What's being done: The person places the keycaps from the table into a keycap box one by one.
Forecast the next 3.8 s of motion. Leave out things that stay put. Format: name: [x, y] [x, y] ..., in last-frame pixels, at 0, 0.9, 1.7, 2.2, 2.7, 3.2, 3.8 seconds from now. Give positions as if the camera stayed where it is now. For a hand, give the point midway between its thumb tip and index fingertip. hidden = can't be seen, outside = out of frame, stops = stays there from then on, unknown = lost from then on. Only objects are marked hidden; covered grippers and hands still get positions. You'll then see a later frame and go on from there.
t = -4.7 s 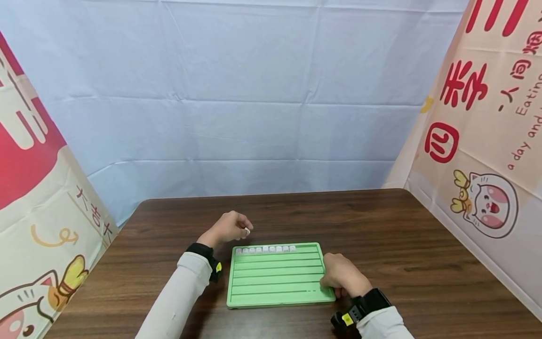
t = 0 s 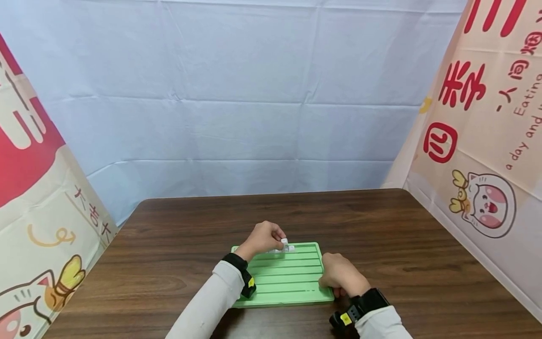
white keycap: [285, 242] [298, 245] stops
left hand: [291, 243] [303, 247] stops

